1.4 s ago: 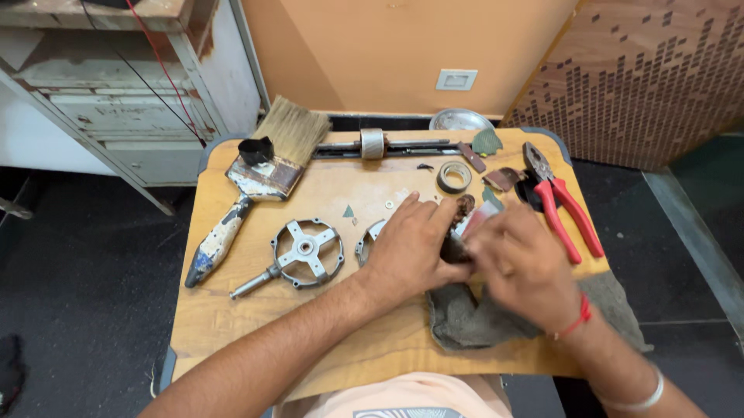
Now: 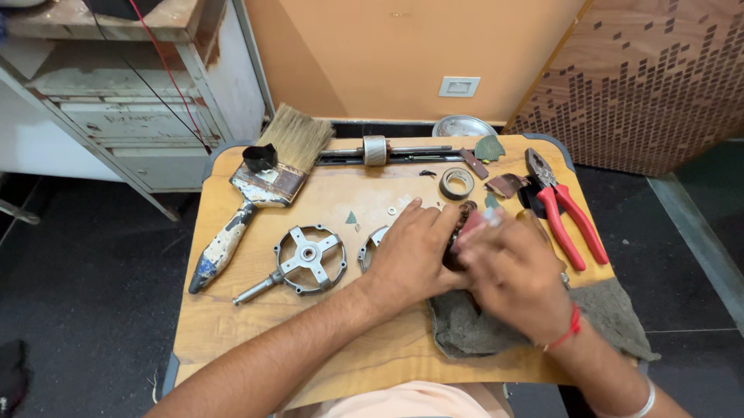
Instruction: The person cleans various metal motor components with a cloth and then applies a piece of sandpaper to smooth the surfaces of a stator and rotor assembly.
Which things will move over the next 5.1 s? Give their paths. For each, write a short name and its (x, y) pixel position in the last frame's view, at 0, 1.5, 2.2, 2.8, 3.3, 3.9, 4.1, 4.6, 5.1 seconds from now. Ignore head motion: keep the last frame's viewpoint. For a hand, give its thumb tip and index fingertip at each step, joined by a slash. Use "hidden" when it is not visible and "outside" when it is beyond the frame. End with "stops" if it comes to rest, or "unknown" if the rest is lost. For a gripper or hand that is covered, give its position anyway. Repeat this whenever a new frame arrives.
red sandpaper piece: (471, 229) (473, 224) (492, 213) (497, 212) (483, 220) (483, 217) (491, 217) (543, 214) (531, 235)
right hand: (467, 249)/(464, 242) (468, 246)/(468, 239) (487, 224)/(488, 220) (491, 223)/(493, 221) (480, 241)/(477, 233) (474, 239)/(475, 232) (482, 241)/(479, 233) (569, 201)/(555, 201) (555, 209)/(541, 211)

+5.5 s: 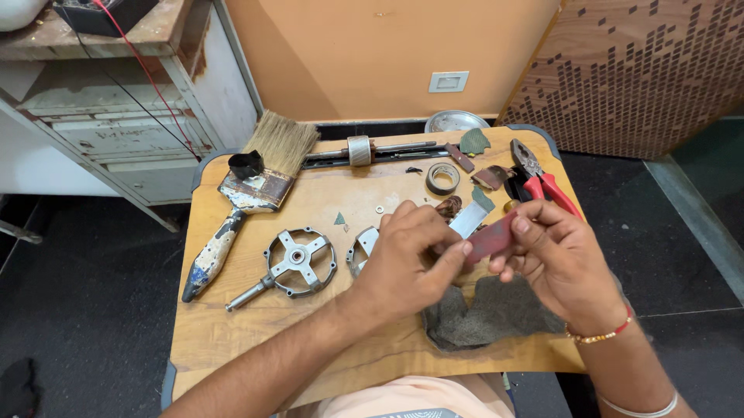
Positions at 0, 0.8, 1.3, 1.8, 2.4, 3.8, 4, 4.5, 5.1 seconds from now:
motor stator with copper windings: (465, 223) (465, 223) (465, 223) (465, 223) (454, 231) (456, 236) (465, 231) (475, 222) (466, 230)
red sandpaper piece: (492, 239) (495, 244) (497, 248) (405, 208) (399, 203) stops
grey cloth: (516, 308) (582, 280) (547, 240) (535, 263) (540, 277) (570, 278) (557, 281) (549, 297) (537, 286)
left hand: (462, 247)/(454, 246) (481, 254)/(478, 261) (467, 256)/(457, 272) (400, 222)/(402, 207) (470, 269)/(445, 196) (473, 267)/(443, 207) (476, 268)/(444, 208) (485, 254)/(456, 204) (475, 264)/(456, 189)
right hand: (529, 220)/(505, 222) (497, 221)/(494, 201) (574, 153)/(593, 157) (526, 213)/(528, 198) (493, 215)/(489, 202) (478, 225)/(467, 202) (510, 209)/(504, 194) (512, 256)/(514, 239) (517, 243)/(515, 232)

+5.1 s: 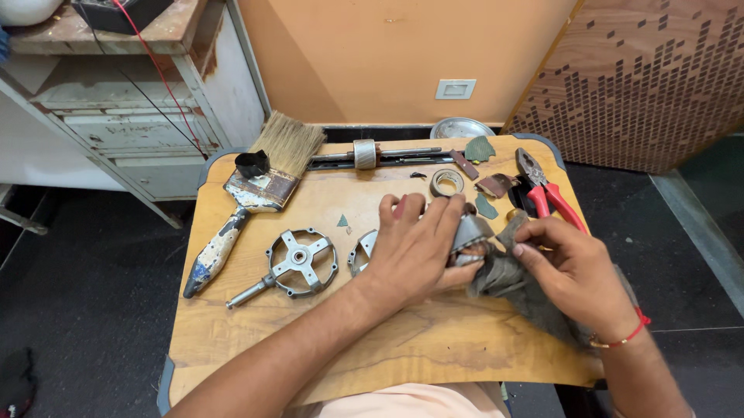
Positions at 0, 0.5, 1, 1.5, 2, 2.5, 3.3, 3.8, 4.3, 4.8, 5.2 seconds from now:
motor stator with copper windings: (467, 236) (458, 243) (469, 252) (469, 242) (459, 244) (465, 241) (467, 244) (469, 245) (466, 246) stops
grey cloth: (537, 295) (532, 305) (548, 306) (528, 301) (522, 270) (509, 275) (521, 330) stops
green sandpaper piece: (479, 150) (479, 150) (479, 150) (479, 150) (479, 150) (479, 150) (479, 150) (490, 142) (497, 236) (469, 251) (475, 239)
left hand: (475, 270)/(459, 195) (453, 284)/(451, 208) (453, 283)/(455, 224) (459, 289)/(445, 208) (458, 287)/(449, 213) (455, 284)/(443, 217) (456, 289)/(442, 220) stops
right hand: (518, 251)/(517, 240) (495, 285)/(504, 261) (481, 283)/(476, 216) (500, 305)/(513, 232) (461, 246)/(476, 237) (504, 216)/(525, 229) (493, 157)/(496, 135) (498, 150)/(503, 141) (505, 216)/(513, 207) (496, 221)/(508, 221) (498, 215)/(512, 215)

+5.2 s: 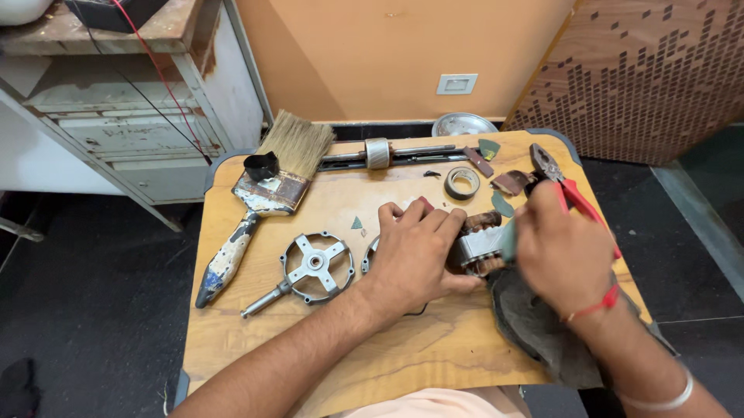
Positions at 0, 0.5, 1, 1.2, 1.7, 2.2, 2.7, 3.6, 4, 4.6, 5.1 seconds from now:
green sandpaper piece: (509, 240) (492, 254) (512, 224) (488, 257) (509, 233) (493, 243) (487, 259) (497, 244) (483, 265) (479, 264) (505, 228)
right hand: (516, 211)/(530, 211) (509, 215)/(522, 213) (514, 198)/(526, 194) (504, 217)/(516, 212) (515, 203)/(528, 201) (506, 213)/(509, 203) (503, 218)/(509, 212) (505, 213)/(512, 209) (504, 222)/(512, 221) (499, 219)/(503, 215) (510, 203)/(518, 204)

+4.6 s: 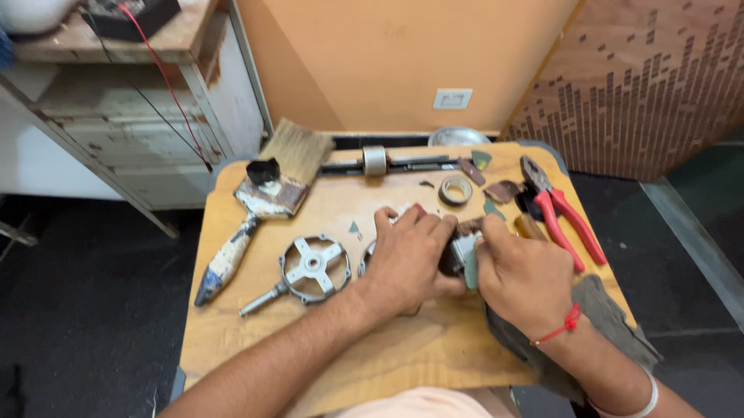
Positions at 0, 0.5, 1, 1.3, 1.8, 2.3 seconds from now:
green sandpaper piece: (471, 268) (495, 236) (482, 256) (486, 252) (478, 269) (499, 240)
right hand: (493, 230)/(496, 226) (502, 215)/(510, 216) (495, 228)/(502, 222) (501, 225)/(507, 223) (498, 235)/(503, 233) (504, 220)/(512, 219)

